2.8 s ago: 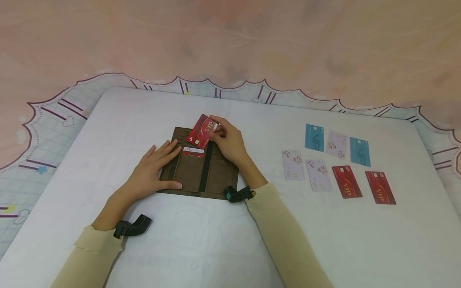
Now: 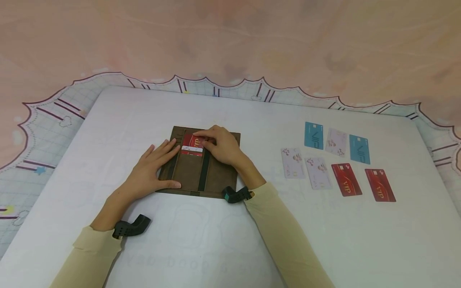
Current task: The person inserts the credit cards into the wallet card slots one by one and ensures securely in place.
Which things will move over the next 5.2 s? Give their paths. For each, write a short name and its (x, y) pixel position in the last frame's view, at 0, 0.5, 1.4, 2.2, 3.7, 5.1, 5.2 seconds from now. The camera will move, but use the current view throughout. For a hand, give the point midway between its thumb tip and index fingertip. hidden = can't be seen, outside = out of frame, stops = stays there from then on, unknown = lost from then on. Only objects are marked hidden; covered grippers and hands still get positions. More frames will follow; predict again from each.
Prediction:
right hand: (194, 138) (194, 140) (194, 142) (207, 129) (300, 115) (310, 133) (310, 133)

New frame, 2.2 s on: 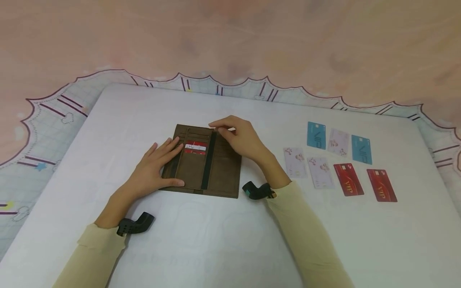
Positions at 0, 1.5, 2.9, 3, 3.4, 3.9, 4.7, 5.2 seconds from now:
right hand: (210, 128) (304, 115) (313, 133) (313, 133) (312, 133) (315, 130) (323, 124) (324, 121)

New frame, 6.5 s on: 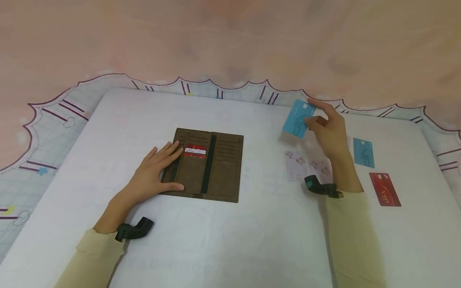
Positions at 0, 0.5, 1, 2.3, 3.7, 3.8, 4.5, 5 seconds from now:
blue VIP card: (298, 118) (249, 107) (218, 117) (205, 129) (200, 133) (199, 134) stops
right hand: (303, 108) (253, 99) (221, 108) (207, 120) (200, 125) (200, 126) (199, 130) (199, 131)

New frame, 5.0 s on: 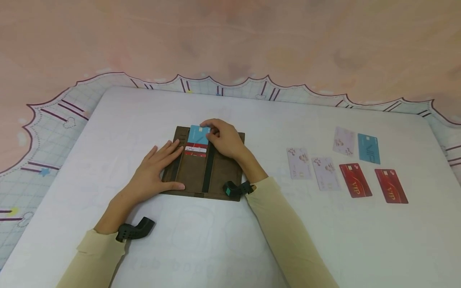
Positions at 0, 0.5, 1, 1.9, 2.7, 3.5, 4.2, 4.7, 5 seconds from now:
right hand: (199, 129) (200, 131) (199, 134) (199, 137) (200, 137) (214, 125) (290, 138) (301, 153) (298, 153)

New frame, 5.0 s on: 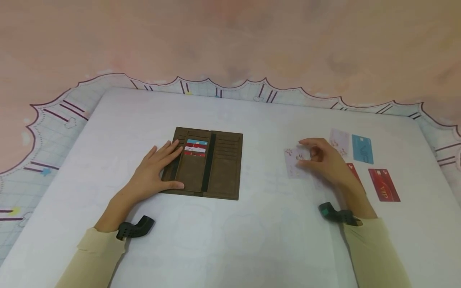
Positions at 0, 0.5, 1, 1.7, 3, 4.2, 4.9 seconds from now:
white floral card: (295, 163) (295, 163) (295, 162) (297, 158) (256, 127) (214, 116) (206, 124)
right hand: (294, 153) (288, 158) (286, 159) (289, 154) (255, 117) (215, 107) (210, 116)

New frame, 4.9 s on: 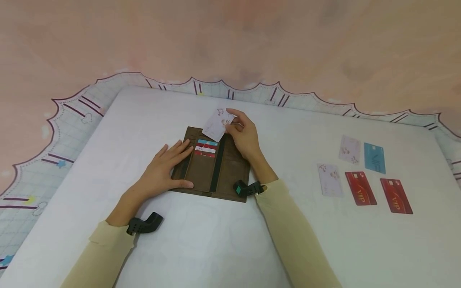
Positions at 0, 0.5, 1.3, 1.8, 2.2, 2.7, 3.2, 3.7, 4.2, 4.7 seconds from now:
white floral card: (218, 125) (215, 127) (212, 129) (211, 130) (210, 132) (210, 133) (209, 134) stops
right hand: (222, 117) (220, 119) (215, 122) (213, 124) (212, 126) (211, 129) (211, 130) (211, 132) stops

